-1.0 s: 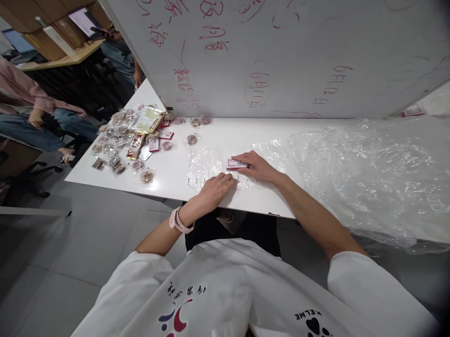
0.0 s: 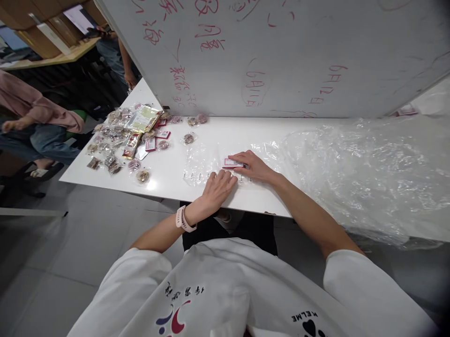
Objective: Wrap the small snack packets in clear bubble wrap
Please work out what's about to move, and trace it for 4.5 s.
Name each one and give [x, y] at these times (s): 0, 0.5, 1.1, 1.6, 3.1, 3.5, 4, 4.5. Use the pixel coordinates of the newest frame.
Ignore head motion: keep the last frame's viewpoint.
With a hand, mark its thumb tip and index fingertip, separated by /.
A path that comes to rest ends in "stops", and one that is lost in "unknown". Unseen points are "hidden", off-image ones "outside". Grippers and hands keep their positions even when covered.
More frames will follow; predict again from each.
clear plastic wrap with black print: [231, 164] [232, 163] [232, 161] [235, 154] [232, 158] stops
left hand: [223, 185]/[231, 182] [229, 180]/[234, 172] [226, 164]/[229, 166] [227, 157]/[224, 163] [191, 161]/[184, 161] [197, 171]/[196, 167] [203, 151]/[194, 144] [194, 160]/[183, 163]
right hand: [234, 169]/[226, 158] [231, 168]/[225, 163] [241, 167]/[232, 160] [263, 168]/[263, 174] [230, 166]/[228, 166] [229, 167]/[224, 162] stops

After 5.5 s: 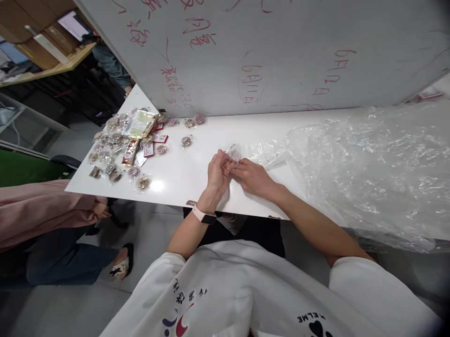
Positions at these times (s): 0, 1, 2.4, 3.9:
red and white snack packet: [234, 167] [240, 168] [231, 170] [236, 152]
clear plastic wrap with black print: [250, 157] [244, 161] [232, 161] [236, 152]
left hand: [222, 146]/[226, 155] [237, 172]/[239, 166] [235, 172]/[235, 162] [232, 149]/[224, 154]
right hand: [240, 174]/[230, 176] [257, 166]/[248, 168] [236, 177]/[231, 165] [240, 147]/[242, 153]

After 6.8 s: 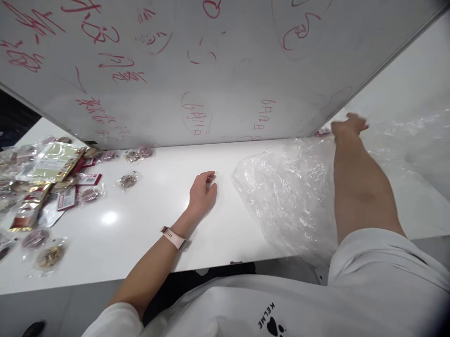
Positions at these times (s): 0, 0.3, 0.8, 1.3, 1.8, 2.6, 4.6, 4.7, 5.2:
clear plastic wrap sheet: [274, 197] [274, 197] [253, 198] [180, 217] [203, 208] [206, 203] [205, 204] [202, 207] [198, 198]
round pink snack packet: [90, 195] [90, 195] [90, 195] [90, 195] [90, 195] [90, 195] [90, 195] [90, 195] [155, 202]
left hand: [212, 187]/[214, 175] [214, 185]/[216, 176] [203, 211]/[207, 215] [120, 214]/[123, 203] [147, 236]/[150, 238] [96, 208]/[100, 188] unknown
right hand: [335, 116]/[344, 113] [298, 166]/[292, 161] [284, 204]/[282, 192] [281, 193]/[275, 181] [243, 234]/[240, 218] [219, 202]/[215, 187] [243, 277]/[230, 268] [241, 275]/[232, 268] [217, 210]/[225, 216]

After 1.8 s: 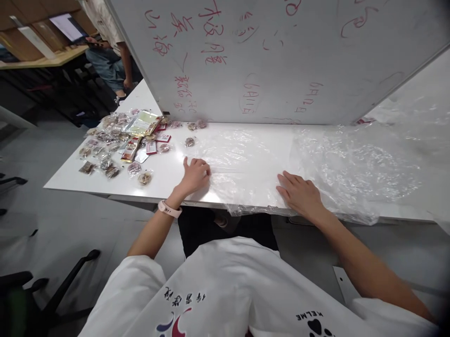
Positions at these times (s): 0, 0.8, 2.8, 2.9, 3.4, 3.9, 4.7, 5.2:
clear plastic wrap sheet: [243, 171] [242, 172] [244, 169] [245, 166] [242, 160] [246, 159] [246, 166] [244, 167]
round brown snack packet: [190, 142] [190, 142] [190, 142] [190, 142] [190, 142] [246, 178] [242, 181] [240, 177]
round pink snack packet: [164, 148] [164, 148] [164, 148] [164, 148] [204, 164] [238, 177] [233, 180] [229, 177]
left hand: [206, 176]/[209, 178] [170, 154]/[172, 142] unknown
right hand: [281, 186]/[277, 178] [261, 163]/[257, 154] [280, 212]/[268, 207] [282, 204]/[273, 203] [262, 165]/[266, 173] [259, 185]/[252, 175] [250, 190]/[245, 177] [251, 170]/[252, 174]

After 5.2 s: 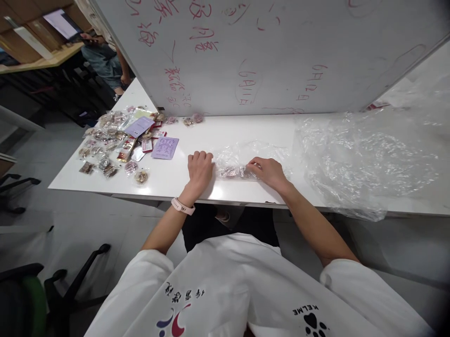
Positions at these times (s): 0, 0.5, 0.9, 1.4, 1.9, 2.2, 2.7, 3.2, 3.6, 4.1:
clear plastic wrap sheet: [243, 162] [242, 163] [242, 160] [248, 159] [259, 157] [254, 158] [243, 157] [244, 156] [249, 153] [255, 157]
round brown snack packet: [239, 171] [241, 165] [239, 161] [239, 162] [248, 160] [248, 161] [250, 158] [252, 156] [254, 154] [259, 156]
round pink snack packet: [229, 172] [234, 164] [231, 159] [230, 160] hidden hidden hidden hidden hidden hidden
left hand: [216, 163]/[215, 161] [236, 163]/[233, 159] [214, 164]/[214, 164] [224, 151]/[228, 150] [241, 162]/[245, 152] [241, 163]/[247, 156] [236, 168]/[244, 153] [238, 155]/[235, 156] [244, 153]/[247, 145] [250, 146]/[250, 143]
right hand: [248, 165]/[250, 168] [244, 166]/[241, 160] [249, 158]/[235, 156] [247, 160]/[233, 159] [275, 182]/[271, 174] [262, 170]/[259, 154] [243, 169]/[236, 160] [252, 153]/[249, 152] [250, 157]/[251, 155] [253, 156]/[262, 160]

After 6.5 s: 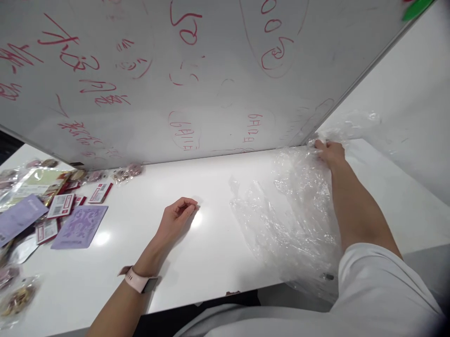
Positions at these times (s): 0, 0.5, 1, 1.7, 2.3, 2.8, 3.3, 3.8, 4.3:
clear plastic wrap sheet: [341, 133] [386, 129] outside hidden hidden hidden hidden hidden hidden
clear plastic wrap sheet: [267, 220] [267, 220] [267, 220] [232, 231] [166, 283] hidden outside [181, 289] [197, 238]
left hand: [194, 207]/[197, 206] [195, 206]/[197, 207] [194, 208]/[196, 207] [195, 224]/[190, 204] [126, 277]/[116, 237] outside outside/[180, 315] [143, 300]/[150, 266] [163, 211]/[166, 201]

